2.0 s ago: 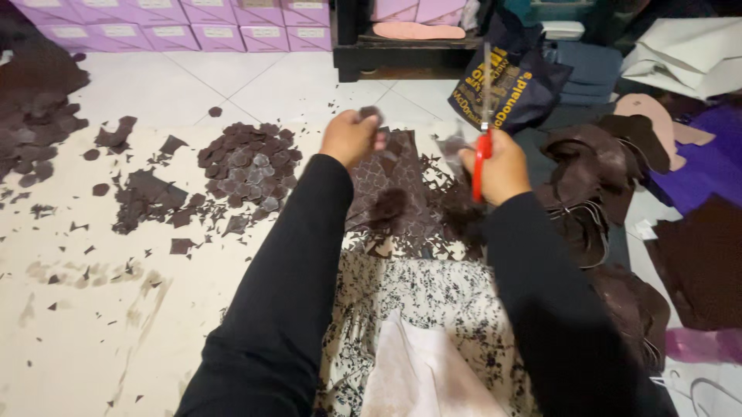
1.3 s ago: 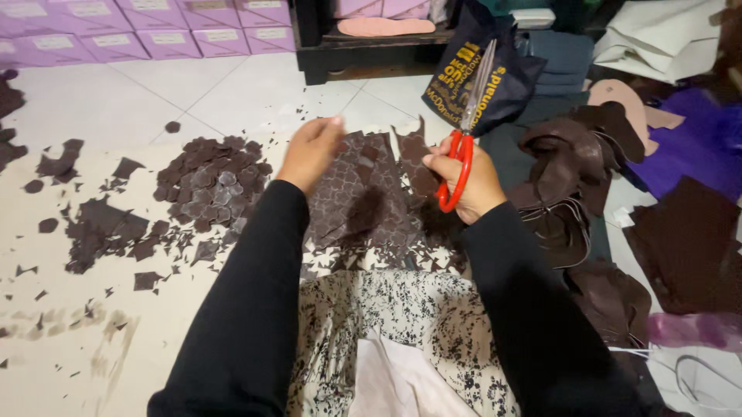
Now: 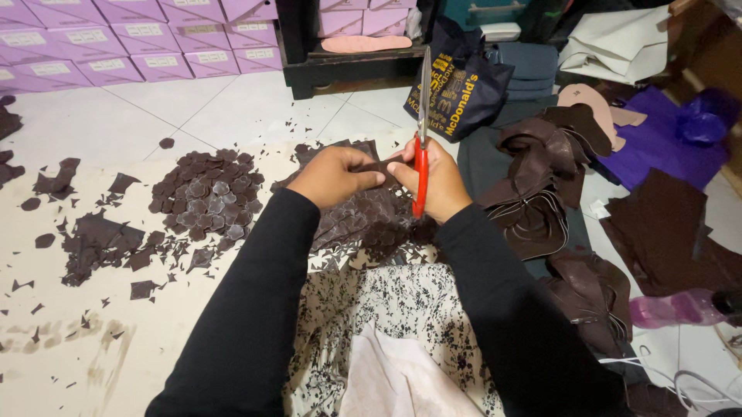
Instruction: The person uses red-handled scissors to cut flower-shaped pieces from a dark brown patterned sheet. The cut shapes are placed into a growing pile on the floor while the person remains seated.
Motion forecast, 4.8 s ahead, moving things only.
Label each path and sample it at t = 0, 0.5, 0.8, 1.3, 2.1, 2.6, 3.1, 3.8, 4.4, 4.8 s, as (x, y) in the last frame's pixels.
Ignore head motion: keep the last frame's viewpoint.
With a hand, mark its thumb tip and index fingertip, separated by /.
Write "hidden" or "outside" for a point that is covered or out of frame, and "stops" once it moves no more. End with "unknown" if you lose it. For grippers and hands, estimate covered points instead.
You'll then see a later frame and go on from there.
red-handled scissors: (422, 137) (406, 149) (393, 152) (398, 147) (394, 154) (397, 149) (399, 148) (395, 155) (397, 155) (393, 162)
brown leather strip with flower outlines: (378, 168) (348, 115) (362, 120) (371, 118) (360, 127) (372, 132) (376, 131) (364, 136) (362, 142) (356, 146)
left hand: (379, 181)/(376, 180) (347, 119)/(348, 122) (361, 122)/(357, 128) (369, 121)/(362, 126) (364, 117)/(363, 117) (375, 118)/(370, 117) (375, 117)/(368, 121) (364, 114)/(366, 115) (368, 120)/(369, 124) (364, 126)/(365, 133)
right hand: (393, 168)/(407, 160) (386, 165)/(396, 178) (381, 168)/(387, 186) (392, 155)/(389, 181) (389, 163)/(397, 188) (392, 158)/(399, 186) (390, 154)/(399, 183) (386, 161)/(402, 190) (390, 162)/(403, 193) (385, 169)/(408, 197)

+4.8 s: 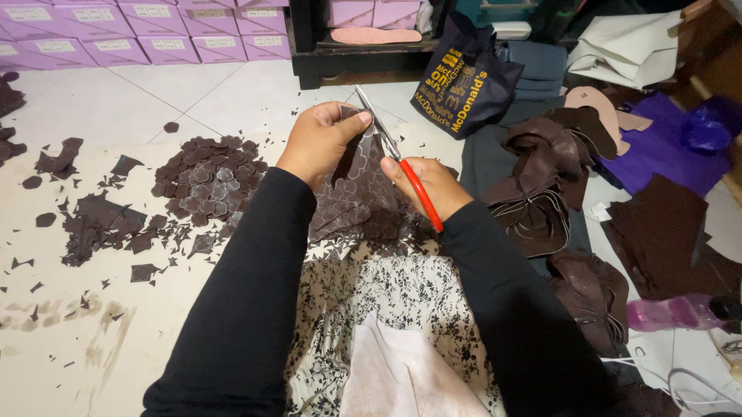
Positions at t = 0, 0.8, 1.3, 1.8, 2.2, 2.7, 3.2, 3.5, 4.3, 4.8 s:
red-handled scissors: (394, 154) (404, 140) (392, 150) (398, 147) (395, 145) (399, 145) (398, 143) (398, 142) (390, 145) (391, 147)
brown leather strip with flower outlines: (357, 137) (365, 102) (350, 108) (357, 113) (351, 114) (354, 114) (356, 114) (351, 113) (335, 99) (333, 98)
left hand: (366, 116)/(367, 124) (381, 110)/(398, 135) (368, 108)/(372, 116) (377, 110)/(374, 121) (374, 110)/(371, 110) (377, 112)/(372, 110) (378, 110)/(373, 106) (375, 110)/(371, 109) (362, 104)/(361, 103) (359, 104)/(361, 104)
right hand: (386, 161)/(408, 191) (398, 145)/(396, 180) (385, 153)/(382, 186) (392, 150)/(387, 182) (388, 149)/(387, 184) (390, 149)/(388, 183) (388, 148)/(385, 179) (390, 146)/(390, 179) (382, 150)/(391, 184) (382, 154)/(391, 186)

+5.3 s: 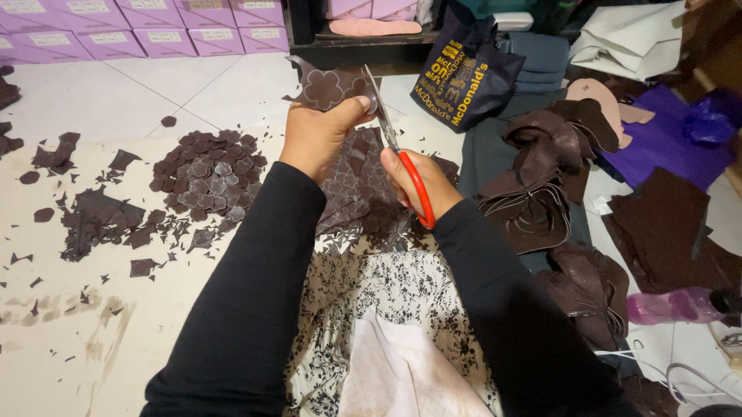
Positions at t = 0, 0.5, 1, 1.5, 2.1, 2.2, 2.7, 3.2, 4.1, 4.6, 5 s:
brown leather strip with flower outlines: (332, 88) (327, 81) (333, 86) (350, 95) (354, 100) (349, 99) (337, 98) (336, 95) (332, 75) (335, 70) (341, 63)
left hand: (361, 99)/(359, 89) (354, 97)/(352, 87) (363, 100)/(362, 93) (373, 102)/(374, 99) (376, 103)/(376, 100) (371, 100)/(372, 100) (363, 97)/(366, 101) (367, 98)/(369, 99) (356, 93)/(354, 89) (360, 93)/(359, 90) (353, 88)/(348, 87)
right hand: (387, 150)/(395, 180) (384, 152)/(396, 185) (388, 151)/(393, 179) (396, 143)/(395, 174) (386, 142)/(370, 159) (386, 144)/(368, 158) (383, 145)/(385, 177) (387, 144)/(393, 178) (379, 149)/(384, 182) (382, 145)/(390, 180) (379, 147)/(390, 183)

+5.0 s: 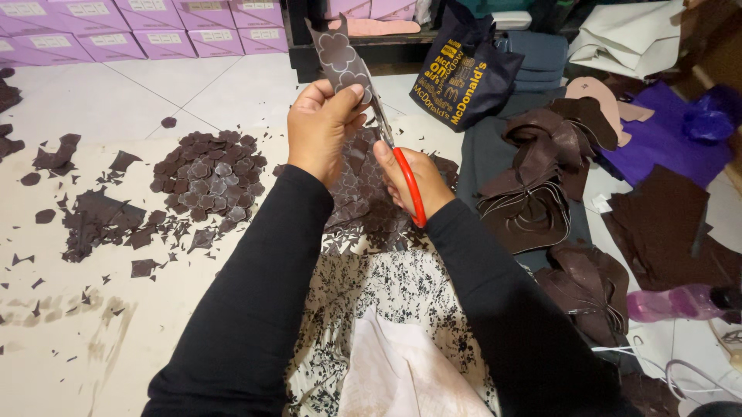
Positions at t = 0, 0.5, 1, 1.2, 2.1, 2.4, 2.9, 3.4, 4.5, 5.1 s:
brown leather strip with flower outlines: (343, 63) (346, 59) (359, 59) (356, 59) (350, 81) (348, 75) (356, 73) (356, 79) (360, 73) (366, 83)
left hand: (355, 87)/(350, 86) (350, 85)/(342, 80) (364, 92)/(359, 90) (361, 91)/(356, 89) (369, 99)/(370, 99) (360, 95)/(355, 95) (354, 95)/(357, 98) (353, 99)/(351, 106) (354, 97)/(354, 102) (359, 107)/(363, 110)
right hand: (381, 143)/(392, 178) (377, 148)/(390, 180) (386, 145)/(392, 177) (385, 144)/(392, 177) (386, 138)/(390, 170) (385, 139)/(392, 175) (384, 150)/(385, 180) (381, 161)/(383, 187) (385, 148)/(390, 180) (380, 154)/(390, 185)

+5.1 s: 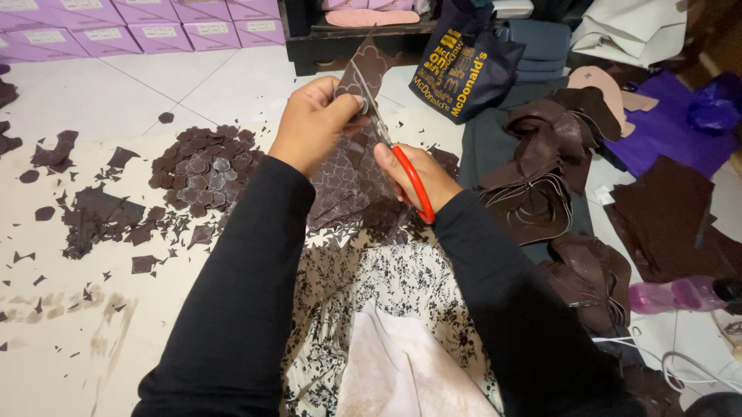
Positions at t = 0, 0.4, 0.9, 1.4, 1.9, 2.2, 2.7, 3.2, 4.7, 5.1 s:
red-handled scissors: (387, 138) (390, 135) (391, 136) (390, 137) (388, 136) (389, 128) (400, 118) (401, 122) (395, 132) (391, 136)
brown leather strip with flower outlines: (364, 73) (371, 67) (379, 75) (376, 76) (379, 77) (383, 73) (385, 57) (384, 58) (384, 76) (381, 81)
left hand: (358, 98)/(362, 102) (358, 92)/(362, 97) (362, 96)/(367, 99) (359, 94)/(365, 97) (359, 91)/(359, 92) (367, 88)/(365, 92) (376, 83)/(377, 85) (371, 82)/(367, 88) (368, 93)/(366, 103) (362, 98)/(358, 107)
right hand: (380, 147)/(390, 178) (382, 142)/(391, 173) (388, 142)/(393, 175) (384, 143)/(393, 176) (384, 144)/(391, 175) (385, 136)/(385, 167) (391, 126)/(392, 160) (393, 129)/(402, 162) (388, 141)/(399, 172) (384, 146)/(405, 177)

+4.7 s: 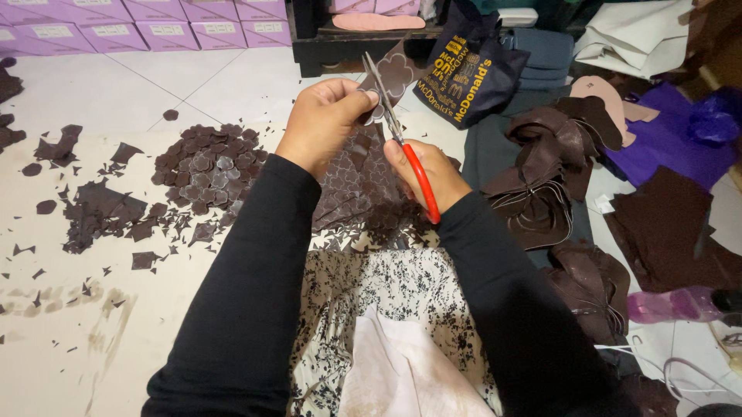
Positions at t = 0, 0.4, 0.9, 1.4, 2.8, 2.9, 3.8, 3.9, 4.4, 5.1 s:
red-handled scissors: (398, 136) (394, 139) (393, 84) (399, 52) (400, 92) (401, 92) (387, 97) stops
brown leather strip with flower outlines: (388, 80) (386, 85) (380, 20) outside (392, 27) (390, 27) (377, 39) (378, 41) (363, 51) (369, 55)
left hand: (373, 96)/(370, 106) (366, 101)/(363, 110) (365, 38)/(364, 42) outside (371, 35)/(378, 44) (372, 29)/(378, 39) (357, 39)/(356, 56) (359, 40)/(356, 58) (348, 48)/(351, 59) (358, 50)/(359, 67)
right hand: (390, 144)/(401, 175) (386, 149)/(406, 180) (381, 96)/(398, 130) (386, 65)/(383, 103) (392, 98)/(390, 134) (393, 98)/(390, 135) (385, 107)/(378, 139) (383, 107)/(380, 139) (381, 110)/(400, 146) (371, 107)/(392, 137)

